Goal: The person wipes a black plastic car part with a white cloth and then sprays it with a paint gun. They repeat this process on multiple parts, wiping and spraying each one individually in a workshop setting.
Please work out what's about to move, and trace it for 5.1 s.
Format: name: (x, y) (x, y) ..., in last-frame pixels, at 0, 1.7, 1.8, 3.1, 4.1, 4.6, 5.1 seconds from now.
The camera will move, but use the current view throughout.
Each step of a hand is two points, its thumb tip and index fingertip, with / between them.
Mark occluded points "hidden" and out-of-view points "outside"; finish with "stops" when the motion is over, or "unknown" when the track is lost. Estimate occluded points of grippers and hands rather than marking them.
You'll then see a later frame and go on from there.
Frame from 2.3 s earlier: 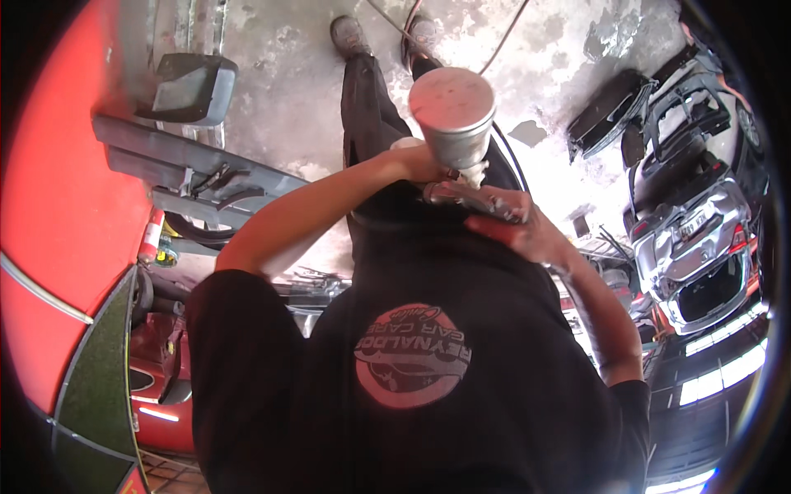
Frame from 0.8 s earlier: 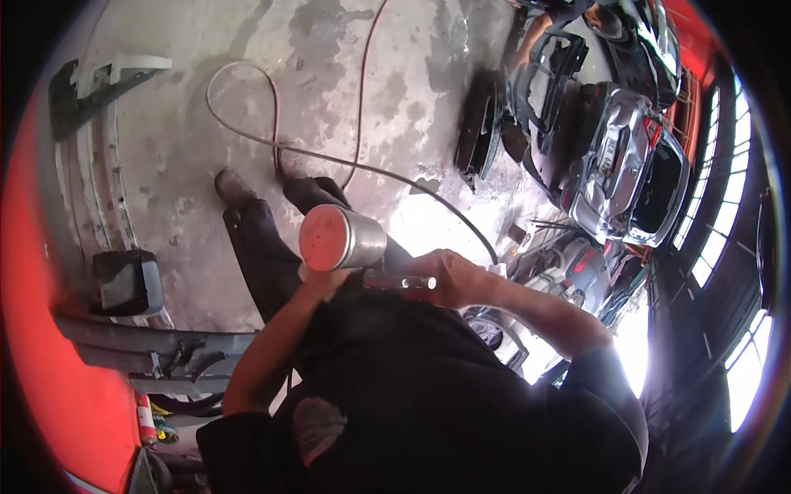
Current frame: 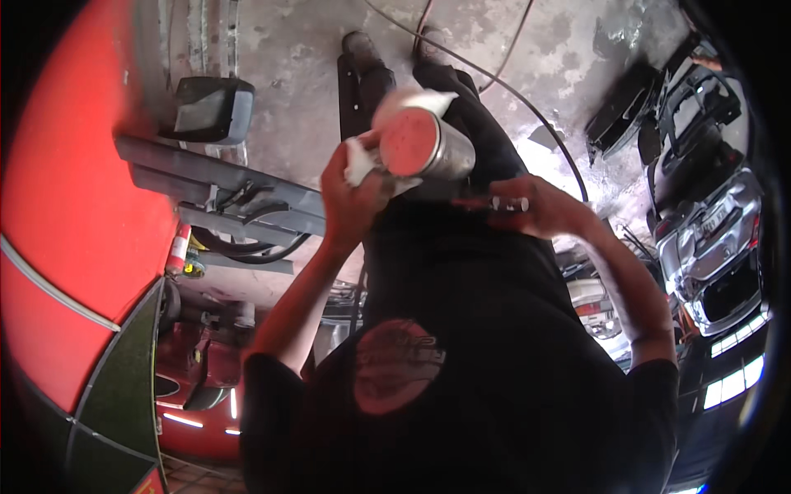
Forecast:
metal paint spray gun: (460, 175) (450, 183) (451, 179) (489, 165) (483, 160) (445, 137) (506, 119)
white cloth: (371, 154) (375, 68) (374, 65) (425, 136) (402, 193) (390, 191) (377, 182)
black plastic mud flap: (420, 204) (402, 200) (399, 192) (434, 202) (431, 237) (446, 220) (451, 183)
left hand: (412, 186)/(403, 157) (387, 98)/(386, 91) (388, 93)/(387, 86) (466, 123)/(462, 116) (453, 219)/(443, 215) (465, 233)/(451, 221) (435, 191)/(430, 187)
right hand: (494, 223)/(480, 200) (478, 230)/(460, 207) (483, 232)/(462, 207) (487, 216)/(478, 186) (496, 221)/(470, 177) (482, 192)/(473, 173) (530, 182)/(527, 174)

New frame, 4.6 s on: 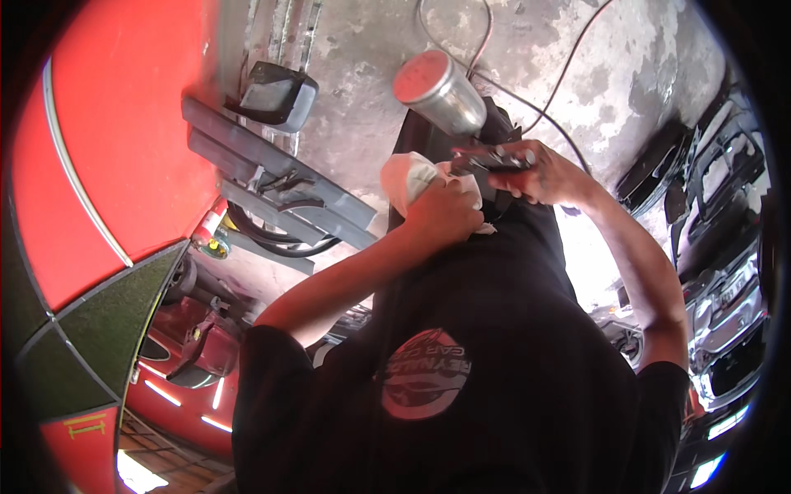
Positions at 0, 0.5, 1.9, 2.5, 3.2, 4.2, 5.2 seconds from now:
metal paint spray gun: (467, 131) (518, 119) (484, 135) (510, 152) (498, 137) (488, 114) (469, 126)
white cloth: (418, 180) (407, 168) (428, 118) (434, 157) (455, 121) (413, 121) (397, 116)
black plastic mud flap: (463, 216) (472, 182) (435, 162) (435, 146) (424, 169) (433, 172) (420, 163)
left hand: (478, 231)/(468, 219) (456, 186)/(452, 182) (423, 140)/(420, 123) (430, 176)/(447, 171) (459, 143)/(466, 135) (464, 136)/(462, 132) (390, 147)/(390, 134)
right hand: (493, 180)/(490, 168) (536, 175)/(536, 173) (479, 170)/(481, 172) (513, 191)/(512, 187) (505, 176)/(504, 163) (495, 143)/(502, 137) (484, 169)/(488, 162)

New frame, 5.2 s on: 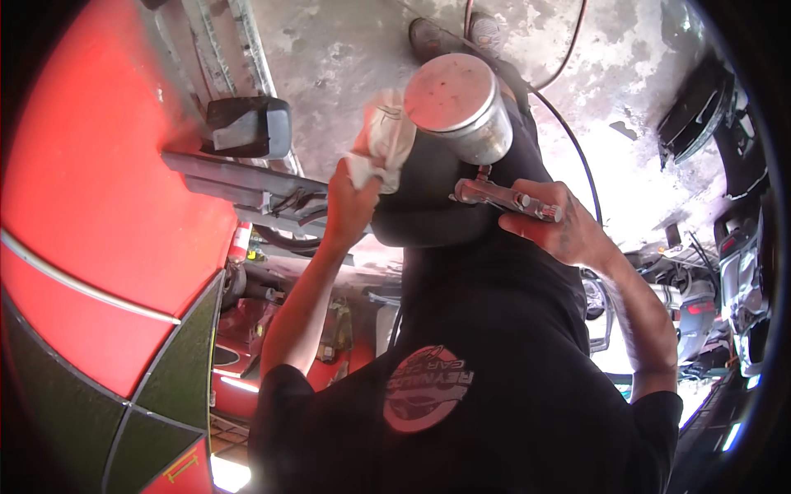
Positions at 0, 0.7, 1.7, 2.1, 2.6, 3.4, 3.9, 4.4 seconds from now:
metal paint spray gun: (480, 158) (473, 140) (528, 143) (588, 135) (612, 142) (600, 137) (577, 164) (569, 127)
white cloth: (383, 142) (383, 92) (450, 178) (437, 167) (498, 163) (500, 123) (503, 117) (471, 39)
black plastic mud flap: (426, 198) (417, 180) (411, 133) (435, 127) (511, 121) (509, 74) (502, 70) (464, 131)
left hand: (385, 187)/(381, 168) (375, 119)/(367, 109) (463, 230)/(458, 217) (449, 203)/(451, 172) (503, 181)/(499, 160) (520, 178)/(520, 151) (502, 173)/(500, 169) (498, 66)/(497, 64)
right hand: (505, 228)/(512, 208) (500, 196)/(505, 187) (531, 204)/(518, 172) (570, 198)/(560, 165) (592, 201)/(587, 202) (581, 201)/(586, 178) (564, 232)/(574, 198) (557, 183)/(560, 158)

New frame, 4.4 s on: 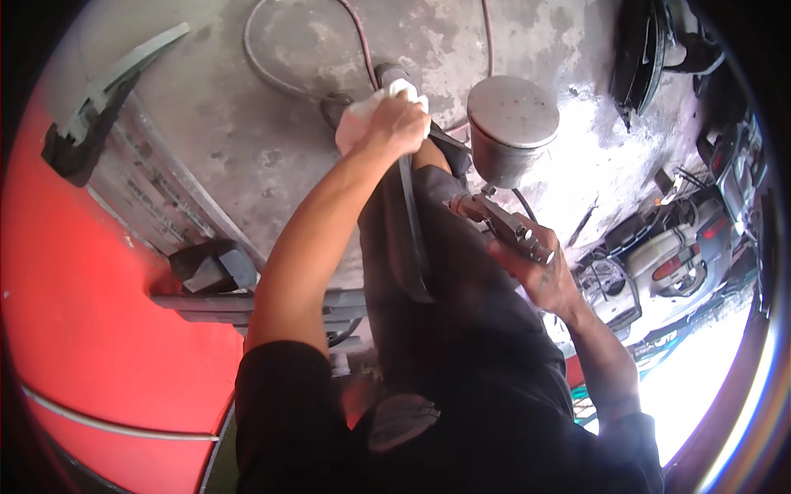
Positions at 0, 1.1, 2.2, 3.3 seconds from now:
metal paint spray gun: (504, 183) (448, 104) (489, 129) (443, 237)
white cloth: (377, 111) (376, 77) (362, 109) (388, 234)
black plastic mud flap: (403, 216) (389, 194) (375, 214) (367, 180)
left hand: (414, 129)/(414, 126) (383, 53)/(379, 48) (379, 131)/(392, 118) (372, 263)/(383, 256)
right hand: (504, 261)/(505, 220) (432, 147)/(445, 168) (467, 180)/(467, 182) (473, 301)/(468, 272)

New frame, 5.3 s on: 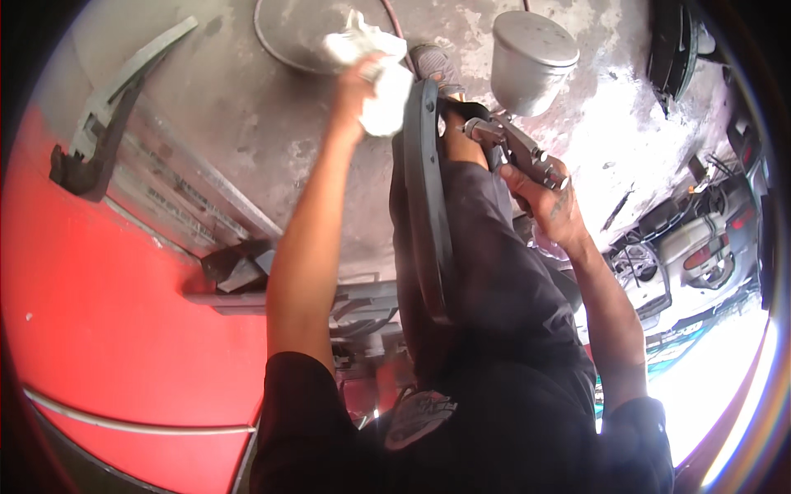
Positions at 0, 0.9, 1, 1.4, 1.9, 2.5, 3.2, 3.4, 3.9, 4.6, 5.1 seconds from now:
metal paint spray gun: (519, 114) (485, 276) (499, 279) (517, 277) (500, 306) (511, 245) (604, 278) (600, 258) (526, 225) (510, 283) (561, 280)
white cloth: (378, 77) (412, 274) (408, 277) (350, 378) (355, 404) (364, 409) (375, 235) (404, 242) (455, 296) (418, 310) (419, 316)
black plastic mud flap: (426, 198) (436, 243) (423, 212) (360, 319) (356, 351) (391, 357) (429, 226) (430, 218) (502, 276) (486, 303) (455, 286)
left hand: (387, 76)/(393, 59) (435, 230)/(415, 197) (438, 231)/(422, 195) (346, 335)/(330, 295) (358, 377)/(328, 337) (376, 396)/(350, 345) (429, 288)/(409, 245) (439, 275)/(440, 246) (480, 316)/(486, 301) (447, 336)/(461, 318) (463, 331)/(464, 316)
right hand: (508, 175)/(509, 174) (509, 343)/(495, 306) (513, 333)/(491, 299) (522, 345)/(516, 328) (506, 365)/(507, 356) (512, 320)/(513, 278) (594, 346)/(589, 312) (595, 344)/(585, 273) (565, 289)/(560, 248) (552, 322)/(553, 301) (587, 333)/(587, 310)

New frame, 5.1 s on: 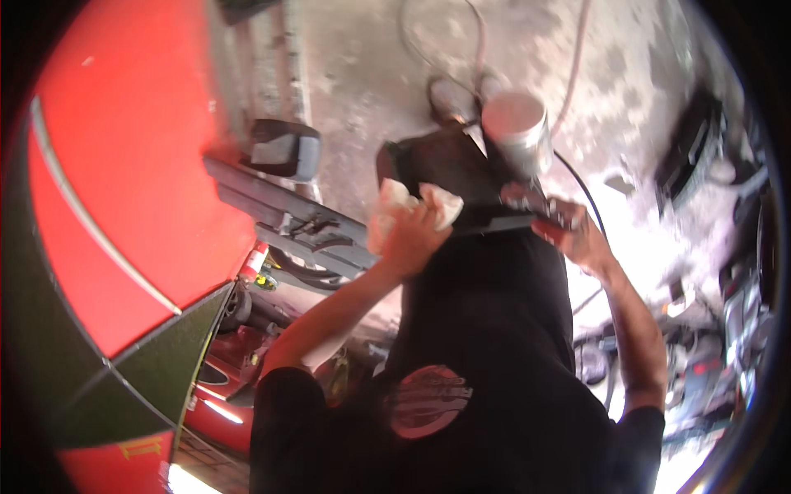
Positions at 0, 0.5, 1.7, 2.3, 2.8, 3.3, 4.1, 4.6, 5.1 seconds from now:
metal paint spray gun: (525, 170) (543, 78) (434, 85) (450, 96) (444, 91) (401, 48) (555, 133) (509, 182) (511, 173)
white cloth: (410, 206) (355, 147) (354, 57) (354, 28) outside (358, 78) (317, 110) (411, 125) (418, 123)
black plastic mud flap: (451, 179) (309, 97) (268, 71) stops
black plastic mud flap: (245, 7) (245, 7) (245, 7) (245, 7) outside outside (416, 157) (451, 172) (466, 153)
left hand: (437, 235)/(443, 223) (369, 130)/(349, 128) (321, 36)/(334, 34) (332, 16)/(334, 17) outside (339, 42)/(332, 35) (363, 143)/(386, 128) (427, 154)/(443, 150) (419, 108)/(415, 97)
right hand: (540, 224)/(541, 209) (534, 140)/(534, 134) (424, 140)/(426, 136) (437, 144)/(437, 142) (418, 129)/(439, 122) (387, 101)/(400, 84) (566, 193)/(565, 174) (520, 224)/(521, 214) (510, 219)/(513, 192)

